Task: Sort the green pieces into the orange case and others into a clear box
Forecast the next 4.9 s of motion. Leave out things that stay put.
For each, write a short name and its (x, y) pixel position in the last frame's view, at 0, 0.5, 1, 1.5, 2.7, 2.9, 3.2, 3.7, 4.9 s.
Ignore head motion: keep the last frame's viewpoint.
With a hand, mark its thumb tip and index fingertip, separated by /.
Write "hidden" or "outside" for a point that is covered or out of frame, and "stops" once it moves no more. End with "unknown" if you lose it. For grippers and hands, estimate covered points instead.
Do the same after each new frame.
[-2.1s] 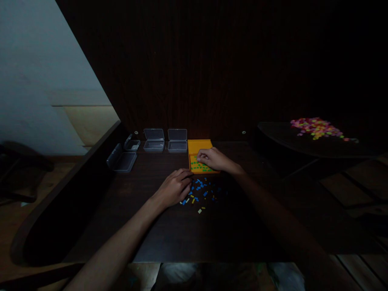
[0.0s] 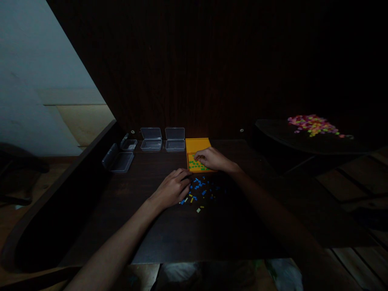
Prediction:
left hand: (190, 185)/(193, 185) (190, 186)/(193, 186) (189, 185)/(192, 185) (189, 184)/(190, 184) (174, 178)/(176, 177) (174, 178)/(178, 176) (178, 181)/(181, 176) (180, 182)/(183, 180) (182, 194)/(190, 188)
right hand: (200, 159)/(193, 160) (199, 160)/(191, 160) (200, 157)/(191, 157) (215, 172)/(210, 174) (217, 184)/(213, 187) (217, 184)/(212, 185) (217, 185)/(213, 186) (218, 186)/(215, 185) (216, 190)/(213, 184)

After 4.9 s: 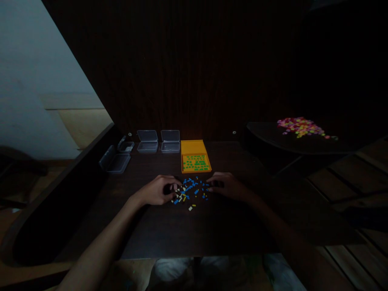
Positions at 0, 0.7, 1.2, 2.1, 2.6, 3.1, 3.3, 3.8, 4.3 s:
orange hinged case: (195, 156) (195, 156) (196, 156) (197, 154) (197, 149) (198, 145) stops
left hand: (175, 193)/(183, 188) (181, 175)/(181, 164) (184, 172)/(186, 164) (186, 171)/(189, 165) (186, 165)/(189, 159) (188, 160)/(190, 155) (186, 159)/(187, 151) (170, 154)/(172, 149) (170, 154)/(174, 153)
right hand: (209, 190)/(206, 184) (212, 165)/(210, 164) (210, 165)/(209, 163) (206, 150)/(209, 153) (207, 145)/(207, 147) (210, 143)/(208, 145) (212, 146)/(209, 148) (221, 161)/(218, 161) (218, 163)/(215, 165)

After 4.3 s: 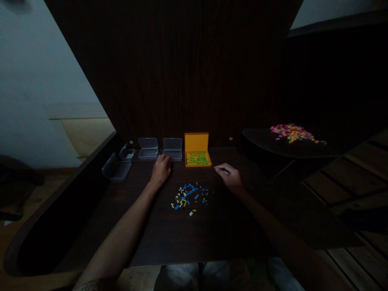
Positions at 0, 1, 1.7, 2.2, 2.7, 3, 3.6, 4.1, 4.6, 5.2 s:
clear hinged plastic box: (172, 150) (195, 167) (191, 169) (183, 161) (176, 163) (176, 163) (176, 162) (176, 160) (182, 164) (192, 169)
left hand: (170, 161)/(173, 159) (184, 180)/(192, 176) (189, 182)/(185, 160) (184, 179)/(174, 153) (177, 178)/(168, 155) (178, 178)/(169, 155) (179, 177)/(169, 155) (179, 176)/(168, 153) (184, 180)/(173, 155) (194, 188)/(182, 161)
right hand: (216, 169)/(214, 171) (203, 171)/(209, 172) (203, 173)/(208, 176) (203, 173)/(201, 178) (194, 192)/(188, 190) (195, 191)/(189, 188) (194, 193)/(190, 192) (193, 193)/(190, 193) (198, 181)/(193, 180) (204, 175)/(201, 173)

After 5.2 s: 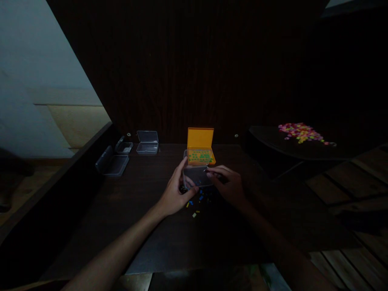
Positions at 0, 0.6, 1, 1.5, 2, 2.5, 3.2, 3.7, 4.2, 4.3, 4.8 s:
left hand: (198, 188)/(186, 158) (200, 191)/(189, 160) (200, 190)/(187, 159) (199, 188)/(186, 158) (200, 190)/(189, 159) (200, 190)/(189, 159) (199, 190)/(189, 160) (201, 190)/(190, 160) (203, 191)/(190, 162) stops
right hand: (209, 174)/(206, 172) (205, 178)/(201, 178) (209, 179)/(203, 174) (211, 187)/(205, 176) (206, 179)/(206, 182) (211, 181)/(206, 180) (212, 186)/(210, 186) (211, 180)/(210, 181) (212, 181)/(210, 181) (211, 183)/(210, 184) (210, 185)/(210, 179)

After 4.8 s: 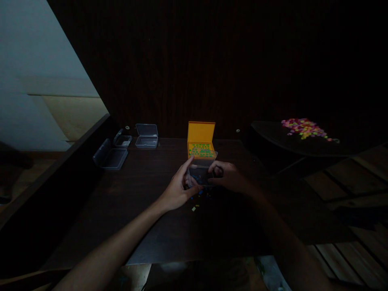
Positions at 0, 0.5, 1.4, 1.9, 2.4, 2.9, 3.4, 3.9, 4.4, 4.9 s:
clear hinged plastic box: (201, 166) (201, 166) (181, 149) (183, 152) (185, 154) (194, 159) stops
left hand: (203, 187)/(193, 156) (201, 186)/(191, 156) (184, 165)/(171, 141) (186, 168)/(175, 144) (187, 170)/(176, 146) (196, 178)/(185, 151) stops
right hand: (210, 179)/(210, 174) (213, 175)/(208, 177) (190, 191)/(187, 187) (184, 194)/(184, 192) (189, 185)/(188, 184) (200, 169)/(201, 171) (209, 177)/(202, 176) (209, 177)/(201, 174) (209, 177)/(199, 168) (208, 177)/(200, 169)

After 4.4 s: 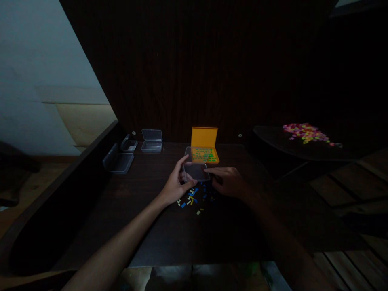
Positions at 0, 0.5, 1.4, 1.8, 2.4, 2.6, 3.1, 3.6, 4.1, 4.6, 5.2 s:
clear hinged plastic box: (197, 163) (198, 164) (194, 162) (184, 159) (183, 159) (181, 157) (181, 157) (183, 158) (184, 158) (184, 159) (191, 163)
left hand: (198, 182)/(189, 156) (199, 183)/(190, 156) (195, 179)/(186, 153) (181, 174)/(177, 151) (179, 172)/(174, 152) (179, 171)/(172, 151) (179, 171)/(172, 151) (181, 172)/(175, 151) (182, 173)/(178, 153) (182, 173)/(178, 153) (190, 179)/(186, 157)
right hand: (213, 181)/(203, 172) (212, 181)/(204, 173) (216, 175)/(207, 166) (214, 182)/(209, 181) (208, 186)/(203, 185) (201, 183)/(195, 180) (199, 184)/(194, 183) (202, 184)/(199, 183) (201, 183)/(199, 183) (203, 181)/(202, 183) (204, 172)/(203, 175)

